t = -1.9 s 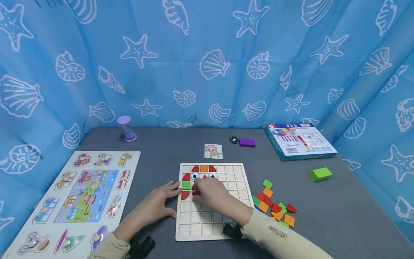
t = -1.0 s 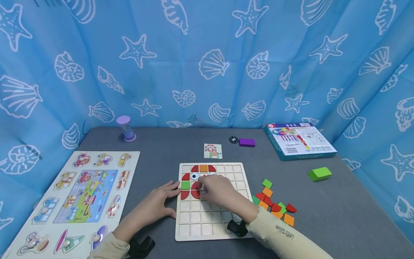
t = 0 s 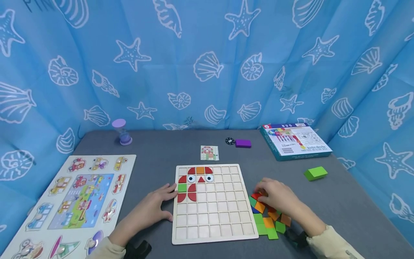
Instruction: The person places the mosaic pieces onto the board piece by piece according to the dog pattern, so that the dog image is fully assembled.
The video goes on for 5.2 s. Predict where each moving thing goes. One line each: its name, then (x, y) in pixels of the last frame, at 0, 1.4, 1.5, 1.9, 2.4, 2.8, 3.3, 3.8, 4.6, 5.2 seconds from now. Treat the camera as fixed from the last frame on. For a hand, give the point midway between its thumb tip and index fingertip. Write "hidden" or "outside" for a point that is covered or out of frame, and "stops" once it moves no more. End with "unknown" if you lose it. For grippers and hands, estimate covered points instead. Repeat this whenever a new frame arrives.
red quarter-circle tile: (257, 196) (215, 185) (213, 186) stops
red quarter-circle tile: (264, 201) (264, 201) (264, 201) (264, 201) (264, 201) (264, 201) (264, 200) (263, 196) (214, 192) (211, 195)
right hand: (259, 198) (216, 187) (214, 187) (211, 187) (231, 184) (264, 191) (266, 202) (265, 201) (215, 195) (214, 195)

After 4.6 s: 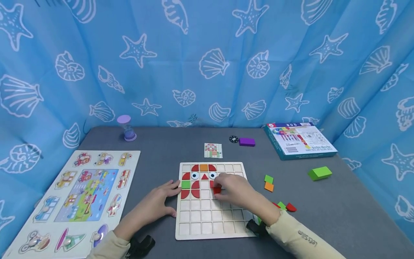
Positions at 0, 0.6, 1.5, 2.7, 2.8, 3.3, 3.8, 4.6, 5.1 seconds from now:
orange square tile: (262, 204) (262, 204) (262, 204) (261, 202) (261, 202) (261, 195) (211, 192) (204, 194) (204, 194)
right hand: (218, 193) (218, 193) (285, 195) (263, 203) (264, 204) (262, 199) (214, 194) (222, 190) (271, 182)

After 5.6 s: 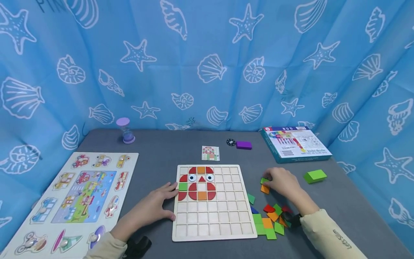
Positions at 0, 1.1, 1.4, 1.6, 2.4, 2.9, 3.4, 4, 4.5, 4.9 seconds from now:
light green square tile: (265, 181) (208, 202) (203, 206) stops
light green square tile: (278, 209) (278, 209) (278, 209) (278, 209) (277, 208) (276, 207) (277, 206) (220, 207) (204, 215) (203, 216)
right hand: (267, 182) (210, 205) (205, 208) (203, 208) (267, 203) (280, 210) (280, 209) (223, 209) (207, 217) (214, 215)

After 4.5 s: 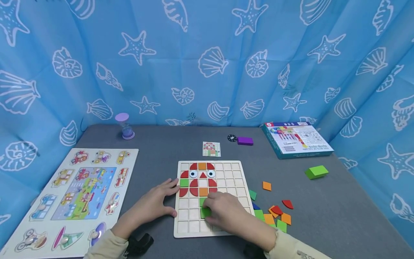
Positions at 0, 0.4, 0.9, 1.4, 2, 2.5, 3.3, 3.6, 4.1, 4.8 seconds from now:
light green square tile: (259, 214) (259, 214) (259, 214) (259, 211) (237, 210) (206, 226) stops
orange square tile: (267, 186) (267, 186) (267, 186) (267, 186) (267, 186) (267, 186) (267, 185) (266, 185) (264, 181) (214, 202)
right hand: (209, 214) (216, 212) (260, 217) (261, 214) (237, 213) (208, 229) (250, 199) (265, 188) (265, 183) (216, 204)

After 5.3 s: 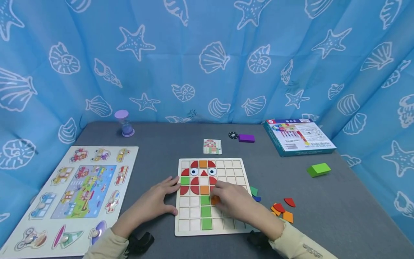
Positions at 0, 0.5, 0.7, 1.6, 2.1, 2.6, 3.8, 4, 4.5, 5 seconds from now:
orange square tile: (271, 217) (271, 217) (271, 216) (251, 201) (225, 202) (218, 210) stops
orange square tile: (276, 211) (276, 211) (276, 211) (276, 211) (276, 211) (276, 211) (274, 207) (272, 205) (258, 200) (228, 199)
right hand: (217, 202) (267, 205) (273, 216) (251, 205) (224, 204) (220, 212) (275, 208) (272, 206) (256, 201) (228, 201)

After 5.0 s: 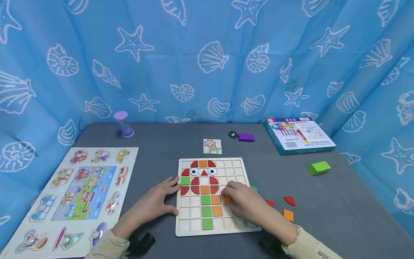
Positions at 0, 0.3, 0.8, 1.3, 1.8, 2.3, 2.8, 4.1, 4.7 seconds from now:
orange square tile: (289, 214) (289, 214) (289, 214) (289, 214) (287, 209) (241, 204) (228, 211) stops
right hand: (228, 200) (224, 200) (254, 202) (291, 216) (288, 212) (245, 207) (231, 213) (257, 190) (260, 187)

